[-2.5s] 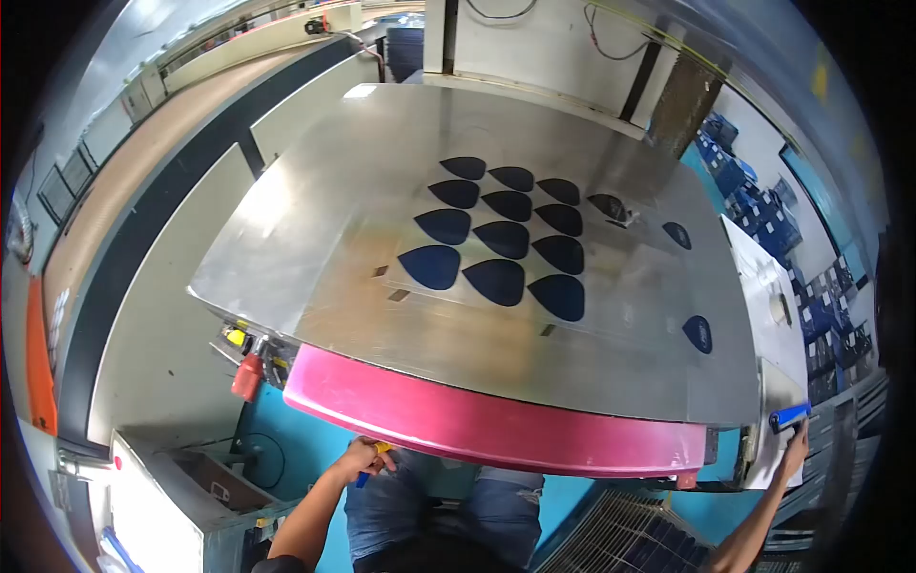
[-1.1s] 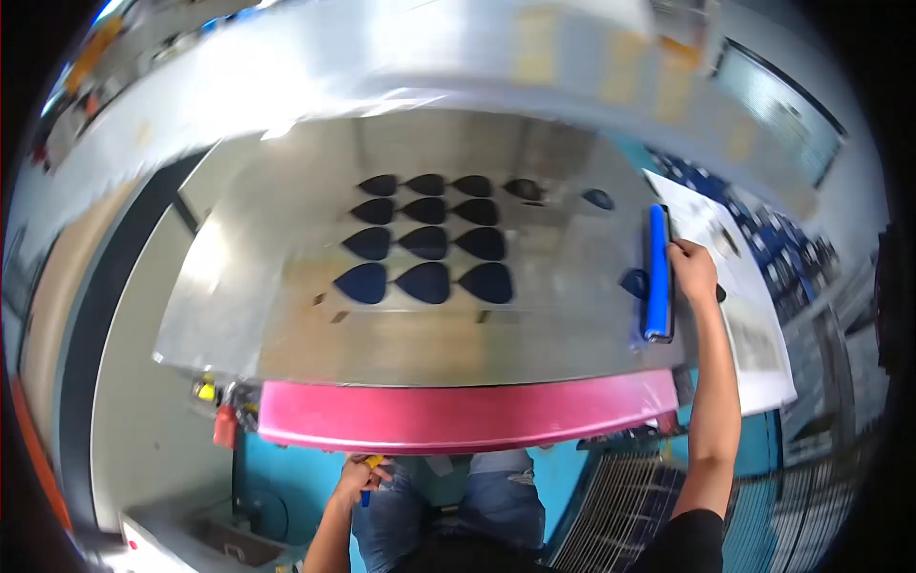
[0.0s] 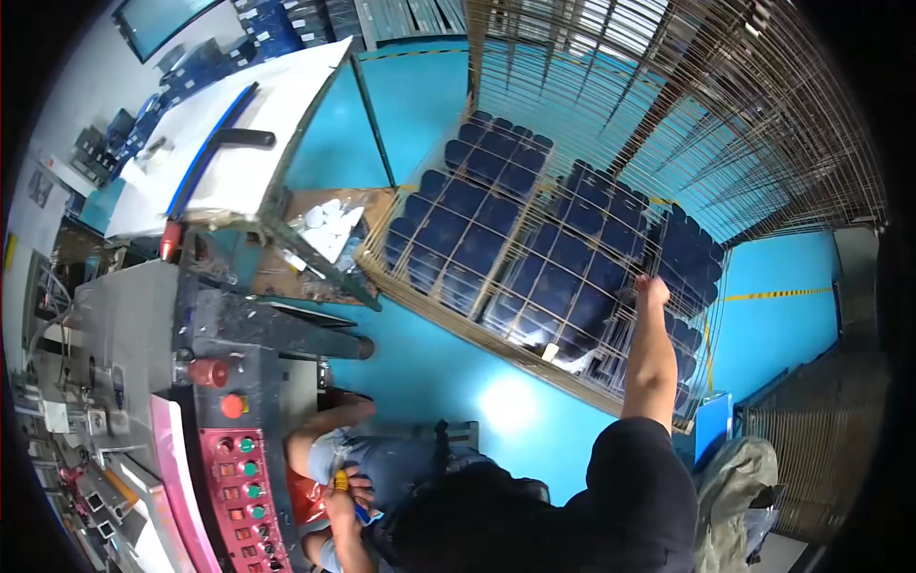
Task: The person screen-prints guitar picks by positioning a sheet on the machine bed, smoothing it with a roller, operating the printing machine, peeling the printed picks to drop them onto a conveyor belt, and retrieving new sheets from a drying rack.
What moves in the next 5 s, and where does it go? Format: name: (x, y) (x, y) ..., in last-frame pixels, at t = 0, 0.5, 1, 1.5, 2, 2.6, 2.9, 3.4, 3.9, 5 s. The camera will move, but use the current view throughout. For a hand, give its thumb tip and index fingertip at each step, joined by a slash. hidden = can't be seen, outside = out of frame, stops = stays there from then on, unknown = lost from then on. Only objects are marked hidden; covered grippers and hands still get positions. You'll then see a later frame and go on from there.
small blue hand tool: (359, 511) (334, 568) outside outside hidden hidden hidden hidden hidden hidden
clear sheet of pick shapes: hidden hidden hidden hidden (152, 513) outside hidden hidden hidden hidden
clear sheet of pick shapes: (687, 261) (687, 241) (335, 410) (286, 553) (227, 511) outside outside outside outside (138, 498)
left hand: (336, 476)/(354, 471) (365, 427)/(369, 424) (267, 551)/(254, 538) outside outside unknown
right hand: (648, 276)/(646, 274) (670, 243)/(663, 242) (314, 521)/(297, 502) (284, 528)/(267, 524) (213, 526)/(191, 505) unknown

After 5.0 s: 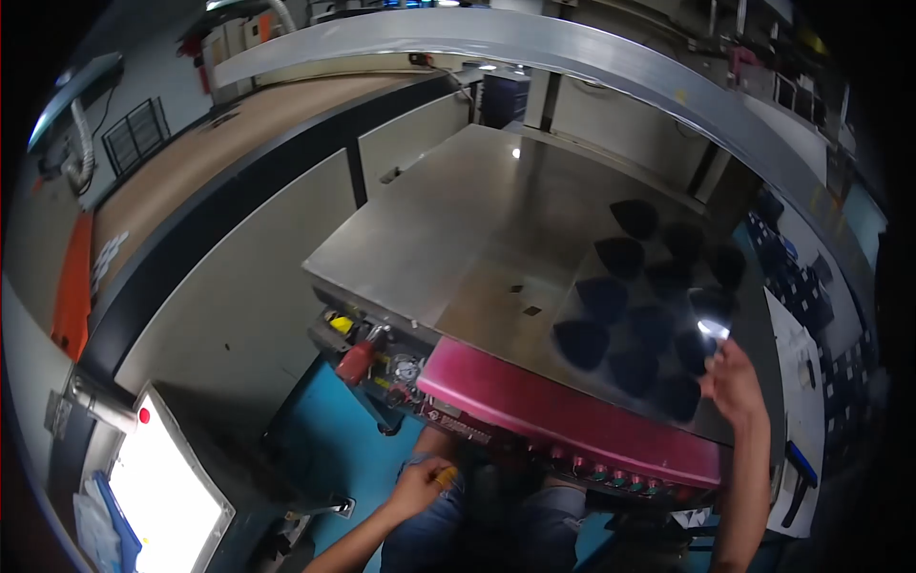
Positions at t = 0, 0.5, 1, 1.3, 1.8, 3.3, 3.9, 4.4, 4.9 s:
blue roller with black handle: (800, 467) (800, 467) (800, 467) (800, 467) (800, 467) (700, 322) (793, 484) (803, 467) (803, 467)
clear sheet of pick shapes: (655, 304) (632, 259) (623, 254) (616, 262) (605, 274) stops
left hand: (448, 472)/(450, 469) (457, 464)/(454, 456) (452, 464)/(450, 454) (459, 465)/(456, 456) (454, 465)/(450, 459) (459, 462)/(458, 454) (473, 464)/(474, 453) (551, 540)/(545, 534) (550, 538)/(548, 538)
right hand: (709, 364)/(706, 335) (683, 301)/(677, 277) (676, 295)/(670, 272) (669, 304)/(667, 281) (801, 470)/(808, 466) (712, 294)/(711, 300) (809, 489)/(805, 496) outside unknown

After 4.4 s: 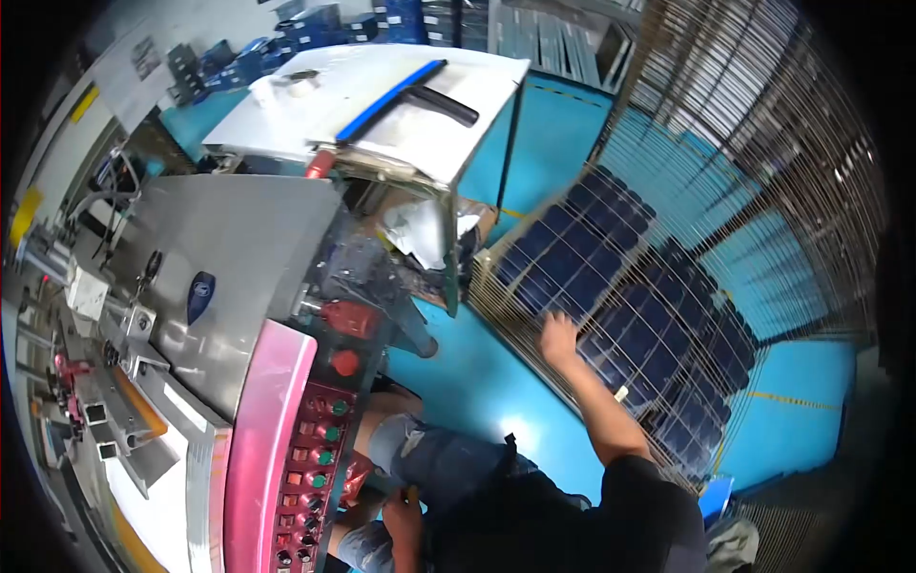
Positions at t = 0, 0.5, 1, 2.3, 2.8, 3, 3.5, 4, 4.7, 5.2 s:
small blue hand tool: hidden hidden hidden hidden (159, 534) outside hidden hidden hidden hidden
clear sheet of pick shapes: (153, 460) (153, 460) (153, 460) (153, 460) (143, 483) outside hidden hidden hidden hidden
clear sheet of pick shapes: (561, 265) (561, 265) (559, 267) (284, 507) (294, 475) (282, 462) (184, 456) (135, 444) (146, 448) (132, 445)
wire drying rack shelf: (623, 315) (712, 237) (724, 178) hidden hidden hidden hidden hidden hidden hidden
left hand: (413, 490)/(408, 490) (408, 495)/(410, 491) (449, 452)/(445, 444) (169, 558)/(168, 554) (130, 518)/(133, 510) outside unknown
right hand: (538, 335)/(547, 313) (650, 264)/(663, 250) (566, 314)/(559, 296) (308, 510)/(277, 472) (336, 477)/(311, 451) (343, 470)/(318, 440) (182, 432)/(175, 430) (138, 424)/(124, 418) (148, 415)/(136, 412) (138, 422)/(125, 419)

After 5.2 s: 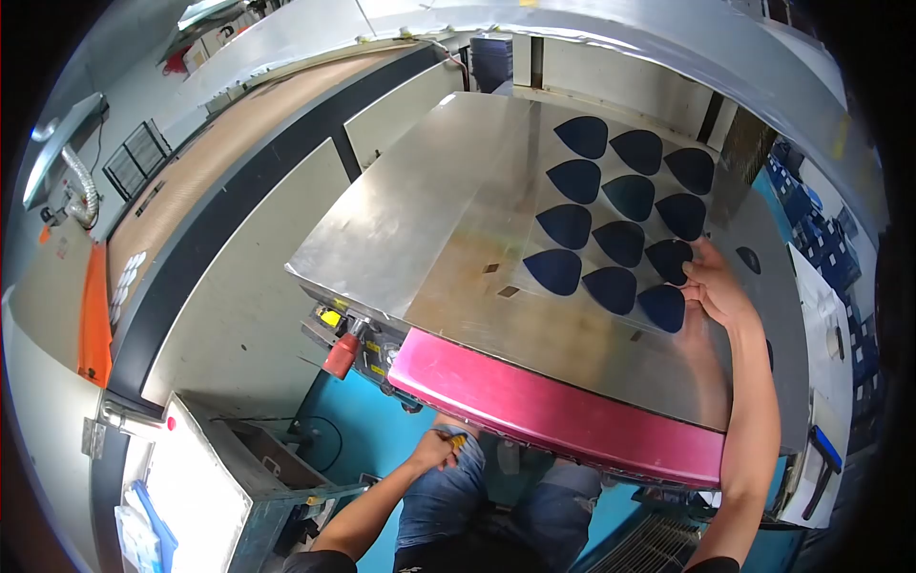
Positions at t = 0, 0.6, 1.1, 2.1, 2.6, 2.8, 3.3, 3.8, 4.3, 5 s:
blue roller with black handle: (826, 453) (826, 453) (826, 447) (619, 243) (684, 280) (775, 339) (826, 451) stops
clear sheet of pick shapes: (624, 219) (611, 225) (599, 241) (599, 241) (599, 241) (599, 241) hidden hidden hidden hidden
left hand: (459, 440)/(459, 450) (454, 439)/(459, 445) (452, 438)/(451, 449) (456, 433)/(459, 442) (453, 434)/(452, 446) (456, 436)/(457, 447) (480, 464)/(486, 466) (576, 535)/(567, 528) (565, 547)/(564, 551) outside
right hand: (687, 267)/(678, 239) (672, 271)/(669, 246) (824, 441)/(833, 429) (620, 206)/(630, 211) (692, 245)/(694, 245) (790, 317)/(791, 317) (830, 459)/(828, 467) outside outside outside

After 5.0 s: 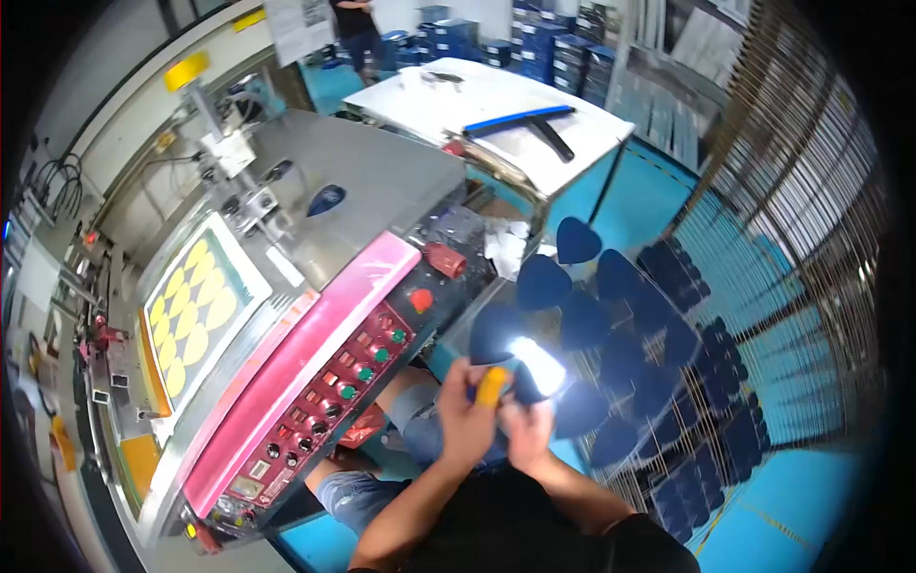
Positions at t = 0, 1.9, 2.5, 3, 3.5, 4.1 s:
blue roller with black handle: (522, 120) (522, 120) (522, 120) (522, 120) (521, 124) (245, 238)
clear sheet of pick shapes: (587, 344) hidden (183, 306) (189, 310) (201, 319) (201, 319)

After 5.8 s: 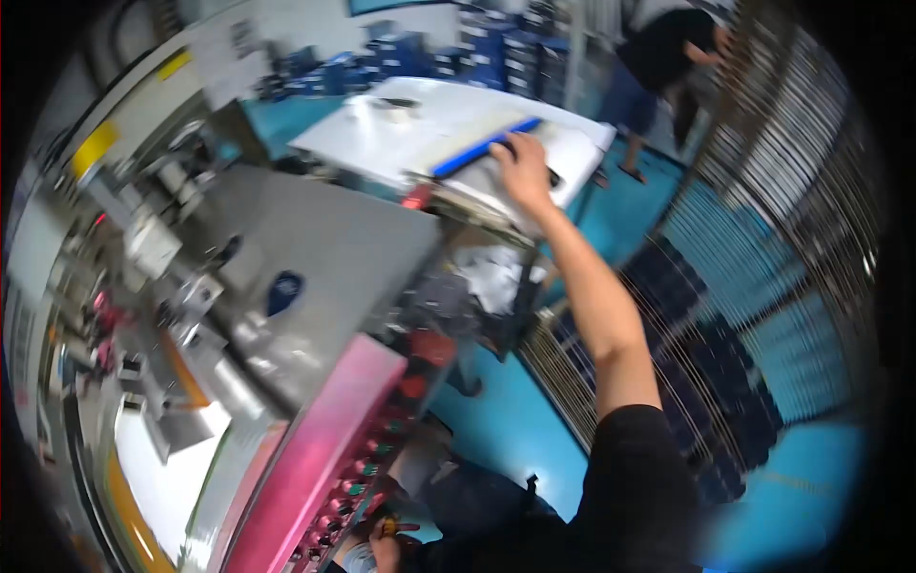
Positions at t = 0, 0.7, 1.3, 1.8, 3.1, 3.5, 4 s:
small blue hand tool: hidden hidden hidden outside (162, 540) hidden outside
clear sheet of pick shapes: (716, 355) (722, 363) (666, 361) outside (230, 549) outside (108, 539)
left hand: (388, 525)/(395, 519) (431, 496)/(441, 496) (585, 441)/(576, 428) outside (134, 526)/(134, 516) unknown
right hand: (505, 154)/(516, 145) (705, 381)/(703, 380) (642, 405)/(634, 410) (485, 479)/(457, 475) (361, 482)/(338, 444) (259, 466)/(243, 434) (176, 391)/(161, 378)

